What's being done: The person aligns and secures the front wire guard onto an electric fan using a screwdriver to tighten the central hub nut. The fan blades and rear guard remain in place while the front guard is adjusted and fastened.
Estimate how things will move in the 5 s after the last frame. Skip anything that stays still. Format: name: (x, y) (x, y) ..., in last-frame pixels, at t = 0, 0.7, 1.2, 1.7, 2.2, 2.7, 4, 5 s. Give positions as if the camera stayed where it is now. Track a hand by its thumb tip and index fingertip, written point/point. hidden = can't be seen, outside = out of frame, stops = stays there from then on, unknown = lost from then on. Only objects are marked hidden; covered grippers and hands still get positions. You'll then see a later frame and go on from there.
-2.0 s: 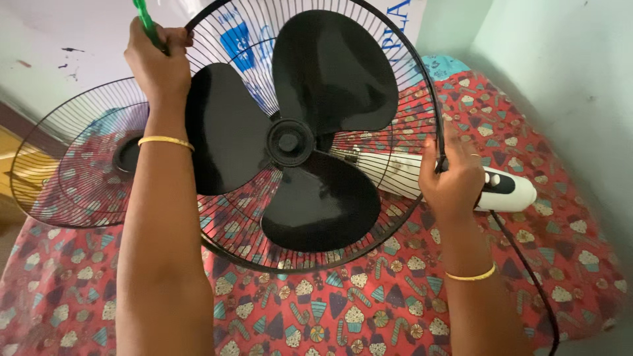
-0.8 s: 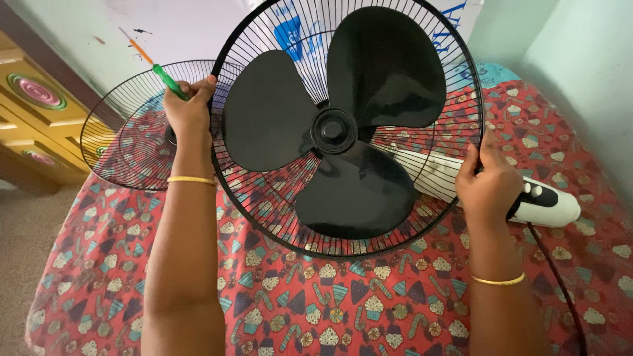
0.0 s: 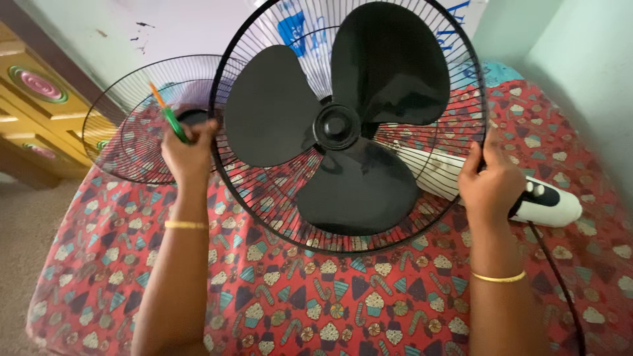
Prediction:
green and orange screwdriver: (168, 114) (176, 152) (181, 160) (211, 195) (226, 205) (245, 222) (267, 217) (397, 280)
left hand: (213, 124)/(191, 135) (222, 163)/(199, 171) (223, 174)/(204, 179) (252, 215)/(234, 212) (267, 228)/(248, 221) (290, 237)/(266, 232) (319, 242)/(274, 231) (361, 267)/(369, 256)
right hand: (476, 144)/(490, 131) (474, 147)/(484, 129) (474, 151)/(481, 133) (474, 148)/(475, 144) (472, 150)/(481, 129) (475, 149)/(482, 131) (466, 171)/(471, 176) (455, 181)/(448, 202)

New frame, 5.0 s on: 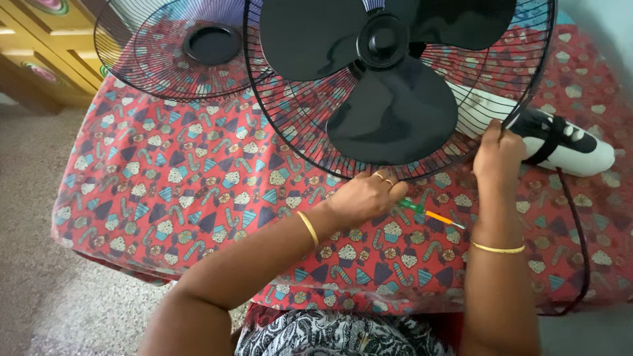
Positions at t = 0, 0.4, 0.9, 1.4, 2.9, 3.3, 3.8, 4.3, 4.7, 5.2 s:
green and orange screwdriver: (422, 212) (431, 181) (437, 183) (436, 193) (428, 175) (401, 145) (373, 98) (311, 56) (324, 34) (321, 34)
left hand: (386, 199)/(396, 188) (394, 185)/(397, 176) (394, 185)/(401, 174) (399, 185)/(405, 172) (404, 193)/(397, 170) (398, 152)/(381, 141) (363, 111)/(347, 111) (298, 59)/(295, 55) (315, 33)/(310, 31) (308, 46)/(314, 31)
right hand: (496, 120)/(483, 144) (493, 123)/(486, 148) (497, 120)/(487, 148) (498, 122)/(489, 147) (496, 123)/(496, 149) (506, 120)/(528, 117) (418, 128)/(433, 93) (422, 48)/(469, 0) (426, 39)/outside (429, 40)/outside

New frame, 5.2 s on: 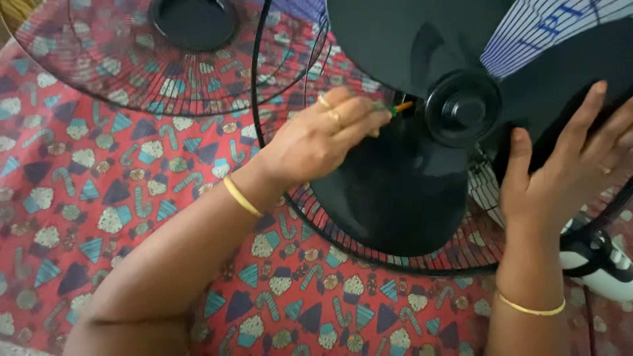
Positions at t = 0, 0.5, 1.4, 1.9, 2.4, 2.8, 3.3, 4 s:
electric fan with black blades and white stand: (462, 109) (447, 111) (460, 107) (455, 117) (460, 109) (472, 110) (471, 108) (483, 103)
green and orange screwdriver: (390, 111) (375, 111) (347, 108) (363, 130) (385, 147) (387, 121) (385, 109) (372, 171)
left hand: (362, 118)/(381, 106) (362, 123)/(358, 108) (359, 116)/(345, 106) (364, 134)/(359, 133) (377, 164)/(370, 143) (377, 114)/(369, 105) (370, 108)/(363, 99) (366, 159)/(357, 159)
right hand: (518, 135)/(592, 95) (537, 130)/outside (401, 180)/(513, 127) (419, 173)/(507, 107) (461, 187)/(506, 176) (467, 193)/(489, 218) (463, 189)/(491, 223) (509, 167)/(531, 158)

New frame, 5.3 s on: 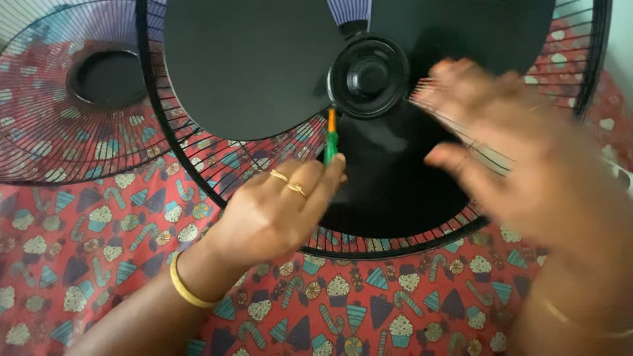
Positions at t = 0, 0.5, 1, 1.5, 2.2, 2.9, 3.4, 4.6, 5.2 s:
green and orange screwdriver: (331, 141) (336, 122) (333, 125) (342, 132) (342, 141) (341, 139) (369, 205) (344, 127) (351, 134)
left hand: (328, 179)/(333, 155) (316, 154)/(325, 135) (317, 157)/(336, 135) (333, 173)/(341, 158) (337, 173)/(330, 163) (330, 171)/(342, 147) (357, 235)/(355, 222) (329, 154)/(333, 134) (333, 166)/(341, 152)
right hand: (435, 163)/(424, 101) (397, 241)/(371, 176) (395, 240)/(373, 175) (428, 219)/(419, 145) (443, 208)/(442, 119) (443, 186)/(451, 109) (389, 174)/(420, 65) (388, 153)/(415, 64) (388, 152)/(411, 67)

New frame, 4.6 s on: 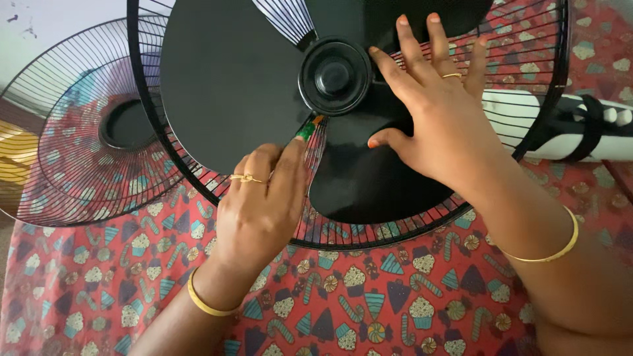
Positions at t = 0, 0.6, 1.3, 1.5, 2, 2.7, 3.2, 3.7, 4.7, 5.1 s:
green and orange screwdriver: (308, 131) (314, 135) (309, 140) (315, 136) (295, 177) (323, 146) (327, 150) (333, 145) (328, 140) (298, 195)
left hand: (300, 158)/(297, 139) (305, 168)/(306, 155) (318, 159)/(296, 149) (311, 164)/(305, 151) (278, 216)/(284, 203) (322, 182)/(320, 164) (313, 190)/(321, 164) (328, 181)/(326, 162) (321, 178)/(324, 153) (301, 234)/(296, 215)
right hand: (369, 145)/(374, 54) (369, 144)/(371, 57) (372, 140)/(372, 58) (374, 137)/(374, 56) (422, 80)/outside (383, 131)/(409, 22) (384, 133)/(410, 24) (383, 134)/(408, 27) (388, 118)/(416, 12) (402, 89)/outside

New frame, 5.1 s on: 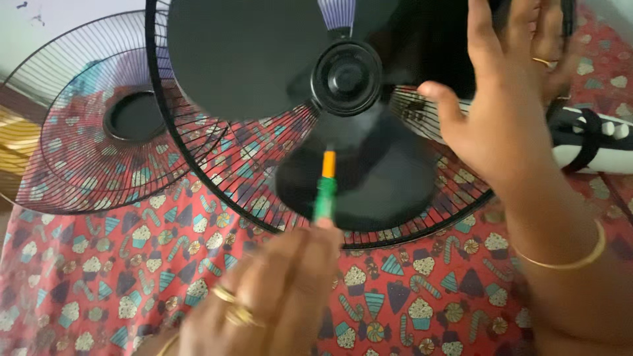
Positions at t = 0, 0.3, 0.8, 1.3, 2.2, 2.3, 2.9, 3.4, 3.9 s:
electric fan with black blades and white stand: (346, 78) (355, 77) (352, 81) (354, 79) (347, 73) (348, 76) (347, 87) (329, 61) (334, 92)
green and orange screwdriver: (326, 190) (327, 159) (343, 149) (338, 140) (333, 158) (316, 157) (313, 155) (289, 152) (281, 153)
left hand: (327, 227)/(324, 209) (319, 205)/(323, 180) (329, 186)/(334, 165) (325, 175)/(341, 146) (316, 198)/(303, 176) (303, 185)/(294, 176) (290, 176)/(282, 175) (299, 179)/(286, 175) (282, 172)/(277, 160)
right hand: (420, 94)/(468, 2) (377, 154)/(408, 41) (378, 150)/(398, 45) (375, 149)/(396, 47) (450, 96)/(503, 7) (485, 70)/outside (409, 114)/(448, 4) (404, 70)/(400, 23) (342, 245)/(321, 199)

